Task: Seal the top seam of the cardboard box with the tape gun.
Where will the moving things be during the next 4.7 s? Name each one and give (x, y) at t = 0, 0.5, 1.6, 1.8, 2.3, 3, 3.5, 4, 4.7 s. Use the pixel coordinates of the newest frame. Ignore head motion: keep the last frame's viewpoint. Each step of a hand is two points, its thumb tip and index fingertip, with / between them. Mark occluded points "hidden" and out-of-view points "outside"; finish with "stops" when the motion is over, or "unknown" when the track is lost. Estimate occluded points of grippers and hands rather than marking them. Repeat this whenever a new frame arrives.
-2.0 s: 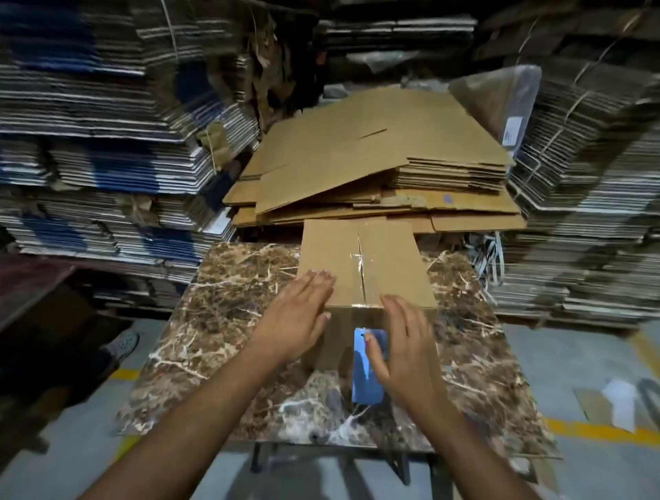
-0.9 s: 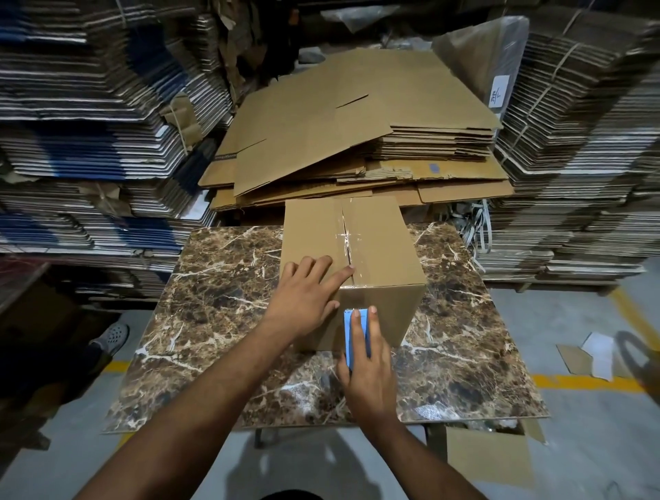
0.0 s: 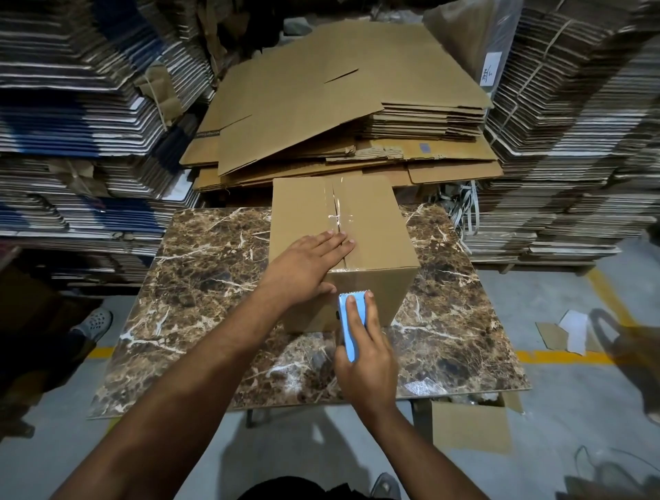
blue tape gun with clear tape roll: (352, 330) (352, 328) (352, 342) (352, 339) (347, 338) (347, 365) (363, 357) (358, 355) (355, 347)
left hand: (335, 289)/(351, 237) (331, 286)/(350, 236) (332, 289)/(351, 237) (332, 289)/(351, 238) (347, 276)/(352, 236) (345, 271)/(353, 235) (359, 278)/(349, 242) (362, 272)/(346, 237) (349, 284)/(351, 233)
right hand: (341, 350)/(350, 297) (343, 347)/(350, 295) (339, 358)/(352, 311) (341, 358)/(350, 307) (352, 352)/(352, 301) (345, 363)/(348, 316) (366, 365)/(365, 314) (365, 365)/(361, 315) (358, 359)/(353, 307)

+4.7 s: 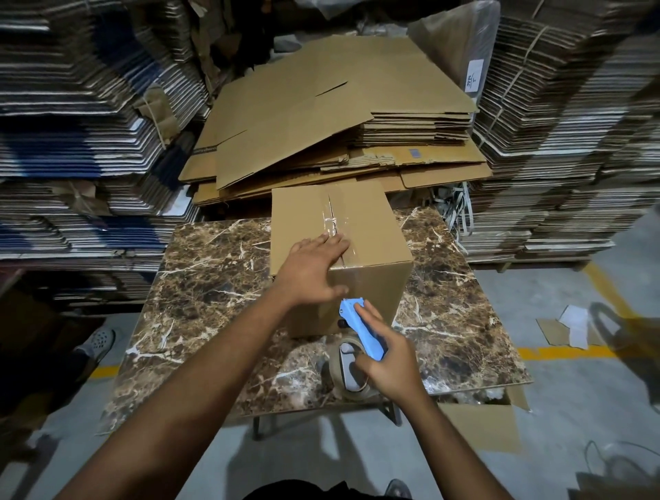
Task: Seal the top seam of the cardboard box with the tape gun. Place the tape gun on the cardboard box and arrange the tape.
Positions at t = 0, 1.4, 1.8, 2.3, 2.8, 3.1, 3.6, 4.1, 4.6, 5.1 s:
blue tape gun with clear tape roll: (357, 346) (336, 221) (330, 220) (330, 229) (330, 228) stops
left hand: (348, 286)/(347, 237) (337, 254)/(311, 200) (334, 259)/(310, 209) (325, 285)/(309, 229) (330, 272)/(317, 241) (328, 270)/(324, 250) (326, 260)/(324, 252) (331, 267)/(322, 244) (323, 260)/(324, 254) (331, 261)/(333, 256)
right hand: (361, 359)/(353, 308) (349, 255)/(342, 217) (334, 260)/(333, 223) (343, 273)/(342, 238) (343, 266)/(344, 243) (344, 264)/(343, 251) (348, 253)/(345, 249) (346, 259)/(344, 248) (342, 257)/(339, 255) (343, 259)/(342, 260)

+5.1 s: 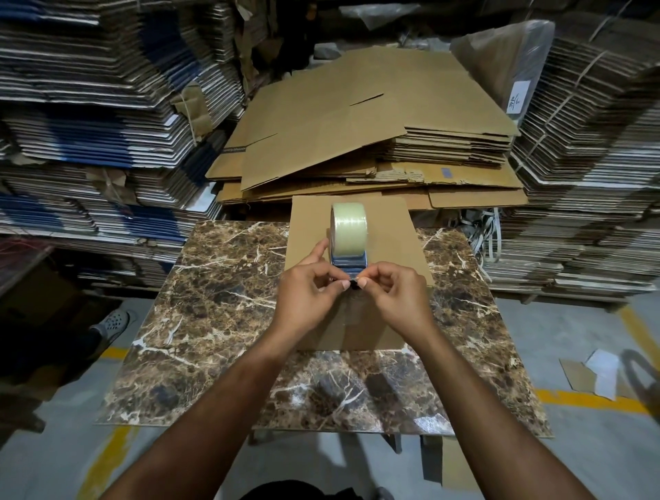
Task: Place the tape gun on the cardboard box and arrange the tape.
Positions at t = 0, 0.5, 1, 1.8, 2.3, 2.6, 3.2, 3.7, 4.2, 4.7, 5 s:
left hand: (346, 282)/(349, 278) (347, 280)/(352, 272) (345, 277)/(348, 267) (339, 275)/(337, 261) (336, 279)/(338, 273) (337, 282)/(339, 275) (341, 289)/(340, 285) (345, 294)/(331, 285) (359, 287)/(321, 282) (349, 296)/(323, 285) (327, 301)/(321, 289)
right hand: (359, 281)/(357, 282) (363, 278)/(359, 270) (365, 277)/(364, 271) (366, 275)/(359, 268) (363, 278)/(378, 248) (367, 280)/(366, 278) (359, 288)/(362, 291) (361, 292)/(381, 296) (367, 290)/(390, 289) (363, 299)/(386, 285) (381, 294)/(388, 283)

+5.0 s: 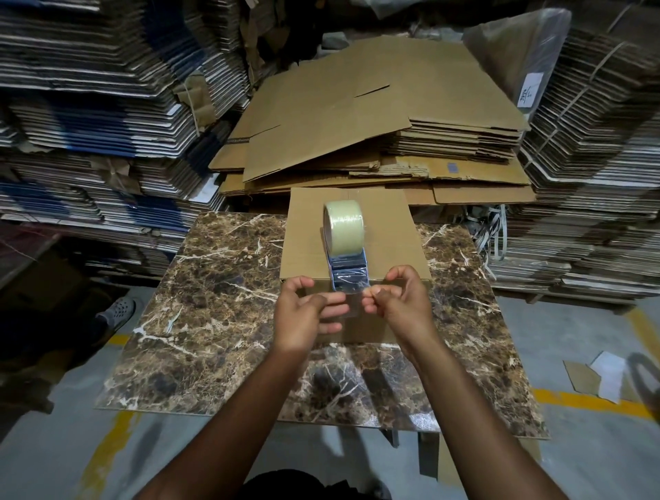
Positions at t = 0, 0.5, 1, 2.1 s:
blue tape gun with clear tape roll: (345, 244) (346, 245) (288, 259) (211, 294)
left hand: (321, 295)/(316, 283) (331, 244)/(335, 234) (268, 260)/(278, 253) (194, 302)/(205, 293)
right hand: (376, 290)/(383, 279) (362, 225)/(354, 217) (296, 256)/(295, 244) (211, 315)/(225, 290)

